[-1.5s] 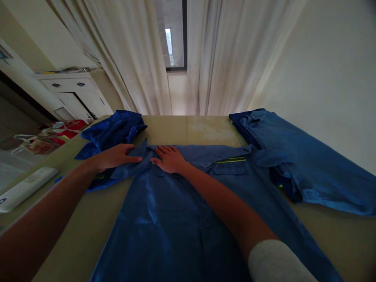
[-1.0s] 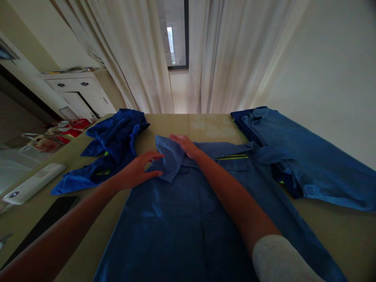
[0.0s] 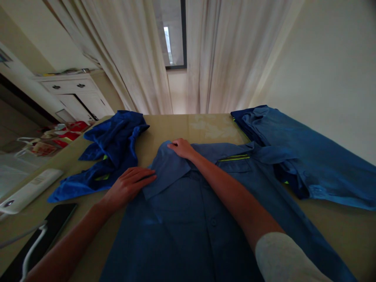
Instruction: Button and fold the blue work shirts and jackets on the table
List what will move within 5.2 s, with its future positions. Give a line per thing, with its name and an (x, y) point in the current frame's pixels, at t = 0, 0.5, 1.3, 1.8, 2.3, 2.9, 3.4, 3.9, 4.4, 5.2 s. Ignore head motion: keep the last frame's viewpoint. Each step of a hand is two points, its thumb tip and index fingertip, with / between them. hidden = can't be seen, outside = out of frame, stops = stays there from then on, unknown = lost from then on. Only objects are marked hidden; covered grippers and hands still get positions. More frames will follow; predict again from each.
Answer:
grey-blue work shirt: (204, 211) (204, 210) (205, 213) (210, 214) (215, 209) (217, 207) (218, 210) (218, 210) (218, 209) (215, 206)
left hand: (141, 182)/(154, 176) (137, 190)/(153, 183) (155, 167)/(160, 156) (185, 164)/(183, 151) (254, 149)/(246, 145) (238, 147)/(248, 145) (245, 144)/(245, 142) (245, 151)/(252, 141) (243, 153)/(244, 147) (251, 143)/(242, 156)
right hand: (168, 146)/(173, 151) (175, 149)/(176, 150) (168, 148)/(167, 140) (246, 146)/(251, 131) (274, 148)/(268, 141) (258, 161)/(257, 151) (293, 145)/(286, 142) (288, 140)/(288, 143) (273, 154)/(269, 154) (274, 141)/(269, 142)

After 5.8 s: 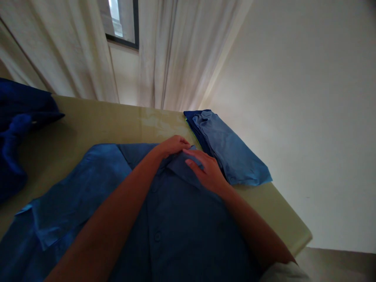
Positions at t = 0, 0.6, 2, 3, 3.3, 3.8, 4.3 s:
grey-blue work shirt: (160, 215) (158, 217) (153, 248) outside (142, 198) (144, 190) (138, 216)
left hand: (192, 144)/(189, 149) (187, 156)/(181, 159) (155, 188)/(164, 176) unknown
right hand: (191, 158)/(184, 150) (180, 183)/(182, 169) (195, 175)/(191, 167) outside/(283, 275) (250, 161)/(236, 151) (218, 186)/(224, 175) (227, 216)/(226, 195)

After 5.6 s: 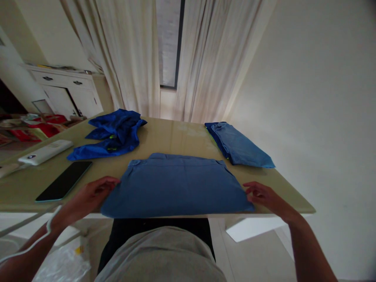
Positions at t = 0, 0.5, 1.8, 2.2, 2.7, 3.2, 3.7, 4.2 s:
grey-blue work shirt: (179, 186) (180, 185) (188, 192) (259, 191) (239, 147) stops
royal blue shirt with reflective stripes: (112, 134) (112, 134) (112, 134) (112, 134) (112, 134) (123, 132) (181, 160) (159, 153)
left hand: (116, 187)/(119, 182) (141, 160)/(139, 156) (172, 153)/(171, 153) (216, 167)/(217, 171) (176, 146)/(177, 147) (146, 141)/(149, 141) (185, 147)/(183, 138) (114, 122)/(110, 118)
right hand: (245, 195)/(241, 186) (224, 166)/(224, 162) (228, 174)/(227, 171) (282, 147)/(277, 140) (191, 141)/(189, 137) (189, 142)/(187, 140) (195, 135)/(196, 135) (200, 131)/(200, 135)

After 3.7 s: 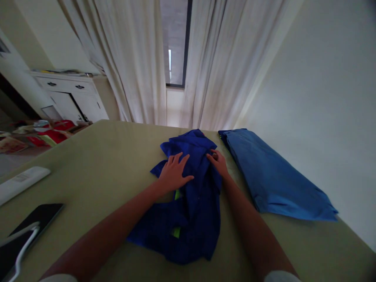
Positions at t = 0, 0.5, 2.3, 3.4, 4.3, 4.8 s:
royal blue shirt with reflective stripes: (188, 196) (159, 179) (202, 155) (168, 210) (169, 201) (175, 194)
left hand: (193, 176)/(190, 161) (100, 141)/(96, 135) (126, 88)/(130, 84) (162, 220)/(163, 197) (136, 154)/(139, 147) (168, 156)/(171, 150)
right hand: (207, 154)/(209, 151) (214, 149)/(214, 152) (246, 77)/(232, 79) (218, 281)/(214, 276) (190, 161)/(193, 153) (178, 170)/(178, 160)

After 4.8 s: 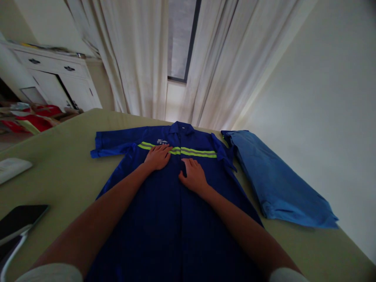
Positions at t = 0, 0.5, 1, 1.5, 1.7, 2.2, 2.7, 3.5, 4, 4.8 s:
royal blue shirt with reflective stripes: (176, 196) (180, 196) (181, 198) (181, 197) (181, 198) (181, 198) (181, 203) (178, 220) (174, 223) (175, 219)
left hand: (170, 154)/(173, 148) (183, 165)/(187, 164) (184, 164)/(185, 164) (184, 164)/(185, 165) (184, 164)/(185, 164) (184, 164)/(185, 166) (185, 165)/(187, 163) (182, 184)/(187, 183) (190, 195)/(188, 197) (190, 192)/(190, 192)
right hand: (181, 170)/(181, 159) (188, 167)/(187, 163) (187, 165)/(187, 167) (186, 166)/(187, 165) (187, 167)/(187, 166) (186, 166)/(187, 167) (195, 162)/(194, 159) (190, 213)/(186, 211) (190, 208)/(193, 203) (190, 204)/(188, 201)

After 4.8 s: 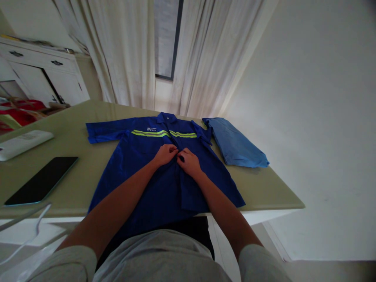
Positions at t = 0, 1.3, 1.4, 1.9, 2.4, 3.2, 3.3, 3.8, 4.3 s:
left hand: (178, 151)/(178, 152) (179, 159)/(176, 162) (178, 159)/(176, 161) (181, 161)/(179, 157) (183, 156)/(182, 152) (172, 153)/(170, 145) (172, 153)/(170, 145) (172, 153)/(168, 146) (170, 169)/(170, 157)
right hand: (178, 158)/(177, 157) (181, 171)/(178, 169) (178, 173)/(178, 170) (178, 169)/(178, 170) (180, 164)/(182, 164) (183, 166)/(181, 155) (187, 164)/(183, 154) (196, 155)/(192, 148) (174, 185)/(174, 176)

